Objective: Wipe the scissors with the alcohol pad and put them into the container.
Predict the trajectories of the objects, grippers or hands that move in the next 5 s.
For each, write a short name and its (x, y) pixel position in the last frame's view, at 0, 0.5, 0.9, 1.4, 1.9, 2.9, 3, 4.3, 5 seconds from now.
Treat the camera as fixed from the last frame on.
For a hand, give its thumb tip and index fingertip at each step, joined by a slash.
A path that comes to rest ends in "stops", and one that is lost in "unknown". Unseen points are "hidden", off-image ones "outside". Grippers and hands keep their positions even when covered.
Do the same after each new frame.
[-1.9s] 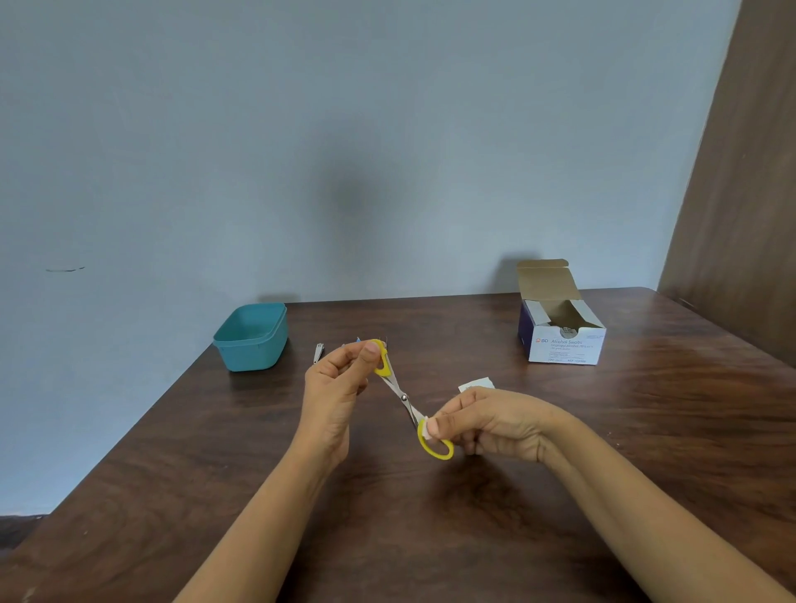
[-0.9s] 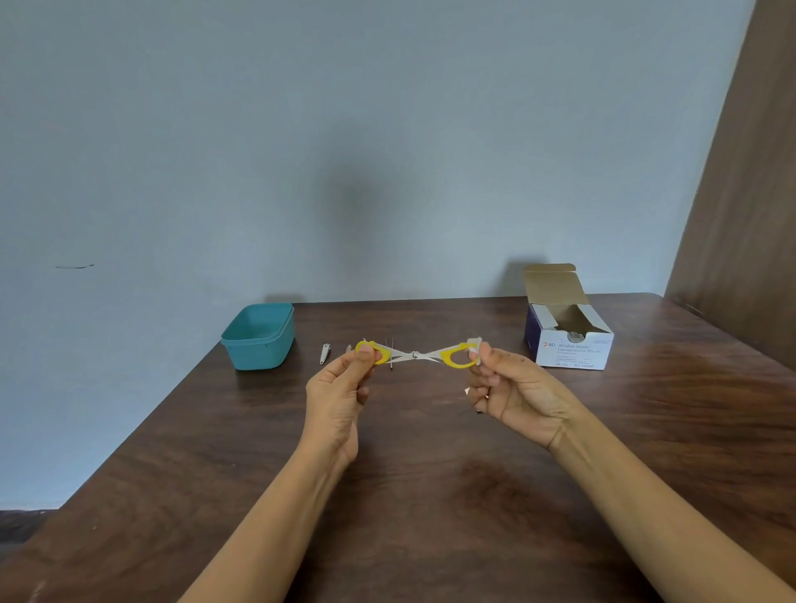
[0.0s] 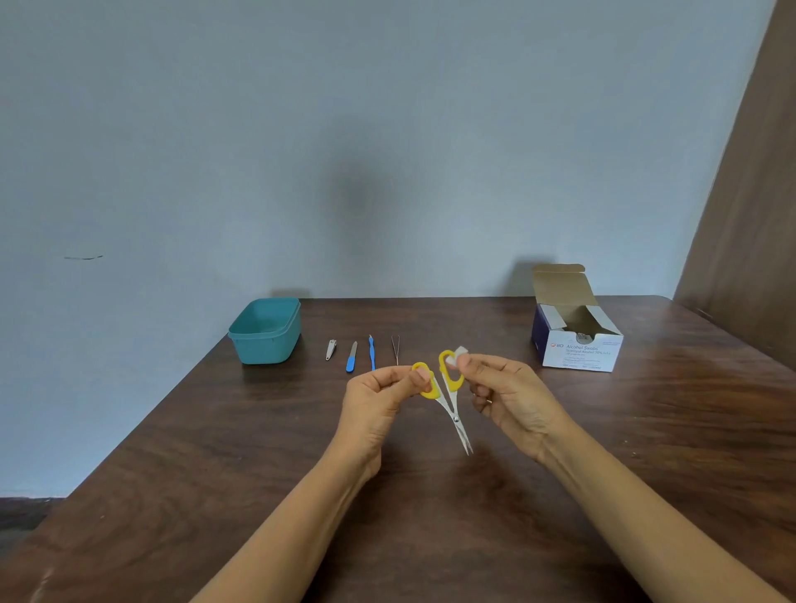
yellow-handled scissors: (448, 400) (437, 394) (437, 389) (427, 391) (435, 390) (436, 390) (438, 389) (405, 377) (275, 291)
white alcohol pad: (456, 357) (445, 367) (442, 382) (426, 399) (436, 396) (443, 385) (444, 376) (440, 395) (407, 355)
left hand: (425, 372)/(429, 383) (417, 368)/(422, 373) (417, 365)/(419, 370) (410, 362)/(409, 365) (418, 369)/(418, 370) (414, 367)/(421, 377) (417, 369)/(424, 379) (386, 354)/(387, 361) (270, 288)/(266, 296)
right hand: (455, 361)/(441, 365) (444, 374)/(438, 372) (439, 379)/(435, 381) (422, 401)/(420, 404) (429, 395)/(430, 402) (438, 385)/(433, 390) (440, 376)/(435, 386) (432, 400)/(435, 405) (405, 355)/(403, 361)

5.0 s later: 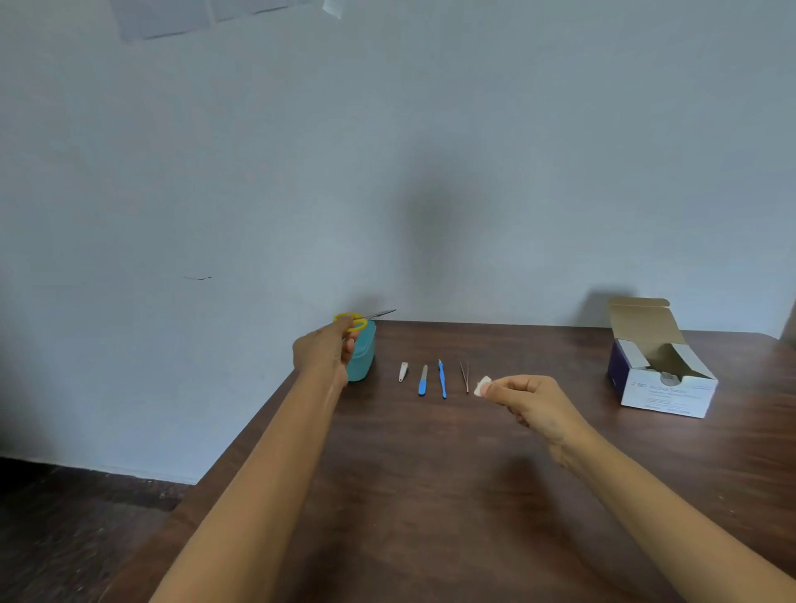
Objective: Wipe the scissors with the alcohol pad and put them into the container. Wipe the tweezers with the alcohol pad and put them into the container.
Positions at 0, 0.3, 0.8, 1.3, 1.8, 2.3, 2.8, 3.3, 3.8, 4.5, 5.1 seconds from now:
white alcohol pad: (483, 387) (447, 372) (442, 383) (438, 386) (437, 387) (443, 382) (481, 362) (514, 359) (514, 360) (518, 394) (529, 407)
metal tweezers: (465, 378) (465, 378) (465, 378) (465, 378) (465, 378) (465, 378) (465, 378) (473, 368) (481, 357) (506, 418) (520, 430)
left hand: (359, 317)/(354, 324) (345, 314)/(335, 323) (354, 333)/(340, 330) (346, 331)/(342, 329) (347, 340)/(338, 332) (376, 345)/(367, 335) (407, 320)/(393, 323) (471, 376)/(462, 368) (472, 370)/(468, 382) (494, 435)/(494, 445) (511, 447)/(513, 457)
right hand: (481, 387)/(478, 392) (442, 372)/(441, 376) (437, 381)/(436, 387) (434, 386)/(435, 389) (433, 386)/(434, 389) (440, 380)/(440, 384) (478, 362)/(478, 364) (513, 358)/(513, 359) (507, 361)/(514, 361) (519, 402)/(518, 398) (531, 409)/(525, 404)

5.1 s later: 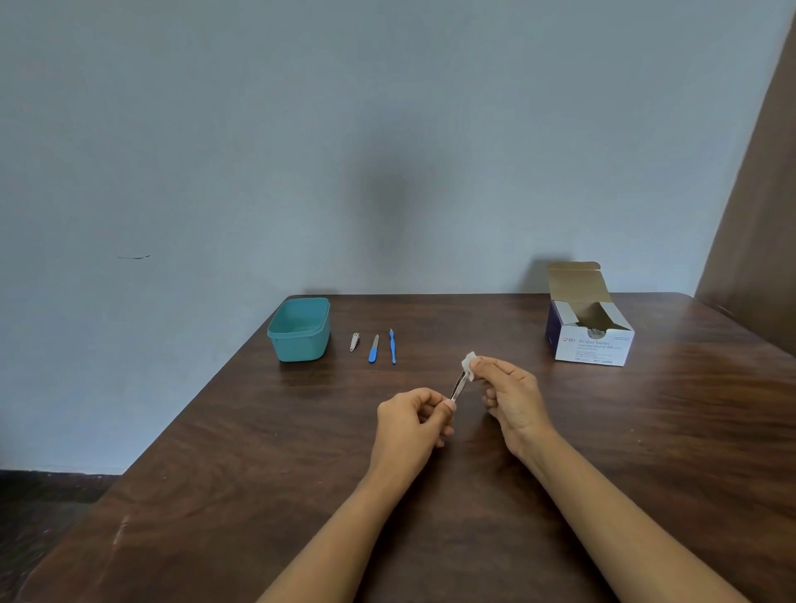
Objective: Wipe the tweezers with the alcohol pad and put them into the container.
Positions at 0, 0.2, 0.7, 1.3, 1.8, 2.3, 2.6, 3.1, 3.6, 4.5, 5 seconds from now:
white alcohol pad: (469, 364) (470, 364) (469, 362) (472, 359) (474, 360) (475, 360) (474, 360) (462, 368) (455, 377) (450, 380) (461, 372)
metal tweezers: (460, 385) (462, 385) (463, 384) (464, 383) (466, 382) (465, 381) (465, 383) (457, 384) (460, 367) stops
left hand: (450, 400)/(452, 410) (452, 401)/(456, 412) (454, 398)/(456, 409) (456, 397)/(460, 406) (457, 396)/(459, 406) (457, 396)/(459, 406) (456, 397)/(459, 407) (454, 394)/(457, 405) (451, 391)/(456, 393) (447, 388)/(444, 405) (455, 393)/(452, 408)
right hand: (470, 365)/(465, 362) (467, 366)/(466, 364) (472, 365)/(469, 367) (475, 361)/(472, 362) (478, 358)/(473, 360) (475, 358)/(471, 362) (472, 364)/(474, 364) (462, 368)/(459, 370) (453, 374)/(451, 375) (449, 380)/(447, 387) (459, 369)/(454, 375)

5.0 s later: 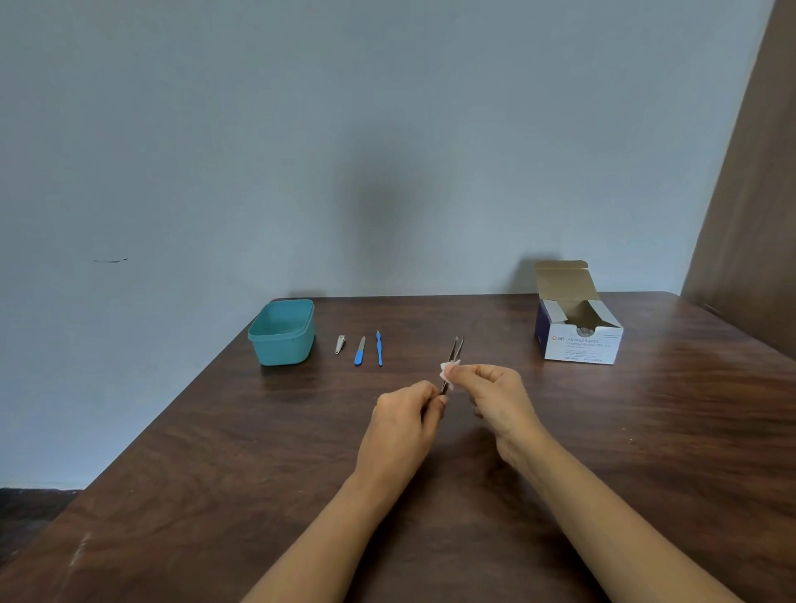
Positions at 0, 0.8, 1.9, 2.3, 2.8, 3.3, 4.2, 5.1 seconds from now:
white alcohol pad: (449, 372) (439, 378) (482, 350) (501, 342) (478, 349) (477, 351) (474, 353) (471, 355)
metal tweezers: (451, 362) (445, 359) (468, 379) (451, 370) (454, 369) (456, 369) (460, 379) (459, 382)
left hand: (442, 394)/(440, 410) (436, 391)/(437, 403) (448, 415)/(444, 434) (425, 396)/(427, 417) (430, 390)/(443, 415) (432, 391)/(444, 416) (439, 404)/(446, 428) (441, 404)/(452, 429)
right hand: (447, 368)/(442, 375) (437, 378)/(434, 397) (480, 344)/(484, 361) (497, 340)/(503, 346) (476, 352)/(477, 353) (476, 355)/(476, 355) (473, 354)/(470, 354) (468, 358)/(473, 360)

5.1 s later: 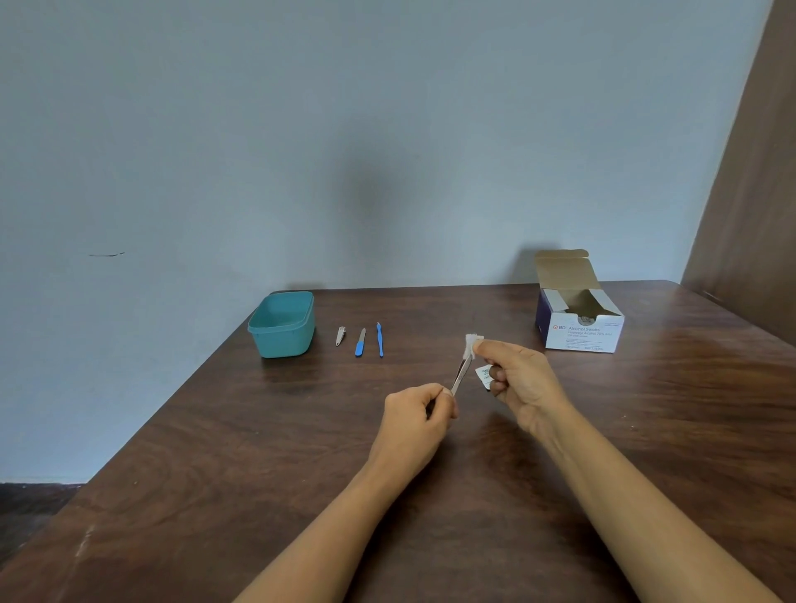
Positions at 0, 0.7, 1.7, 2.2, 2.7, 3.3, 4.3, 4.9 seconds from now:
white alcohol pad: (473, 344) (458, 358) (448, 374) (479, 349) (455, 367) (476, 352) (465, 361) (457, 365)
metal tweezers: (461, 372) (458, 368) (453, 356) (471, 369) (465, 348) (470, 365) (455, 342) (465, 345)
left hand: (443, 394)/(454, 418) (442, 393)/(454, 417) (442, 388)/(444, 411) (458, 392)/(460, 416) (446, 380)/(445, 400) (458, 386)/(455, 406) (442, 369)/(459, 395) (452, 374)/(467, 407)
right hand: (470, 347)/(475, 349) (457, 361)/(454, 363) (444, 379)/(442, 384) (473, 346)/(467, 367) (453, 368)/(445, 388) (470, 350)/(467, 370) (463, 366)/(460, 367) (459, 371)/(454, 371)

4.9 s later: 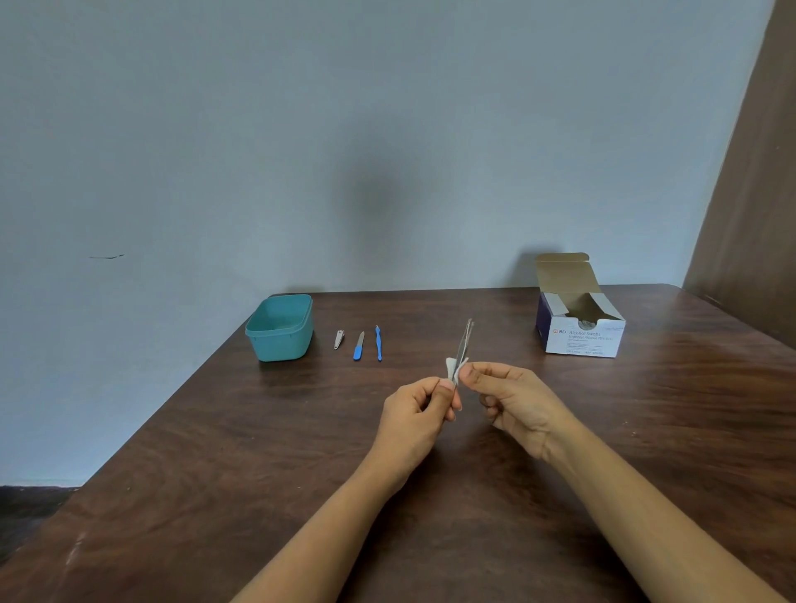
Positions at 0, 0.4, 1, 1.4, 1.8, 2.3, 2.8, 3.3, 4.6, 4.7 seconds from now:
white alcohol pad: (455, 369) (451, 373) (449, 375) (453, 370) (462, 365) (463, 364) (455, 370) (457, 368) (429, 396) (430, 396)
metal tweezers: (463, 349) (455, 350) (455, 351) (455, 355) (463, 359) (465, 356) (458, 357) (459, 352) (416, 367) (418, 367)
left hand: (450, 379)/(465, 412) (451, 382)/(465, 413) (448, 389)/(454, 413) (453, 390)/(458, 415) (464, 393)/(474, 425) (466, 388)/(475, 420) (452, 394)/(462, 421) (454, 377)/(461, 402) (420, 352)/(424, 350) (420, 354)/(425, 351)
right hand: (457, 376)/(452, 376) (448, 377)/(442, 388) (452, 376)/(445, 383) (452, 369)/(445, 376) (461, 365)/(447, 369) (460, 361)/(448, 367) (454, 372)/(450, 371) (454, 368)/(446, 383) (427, 393)/(434, 399) (427, 393)/(432, 398)

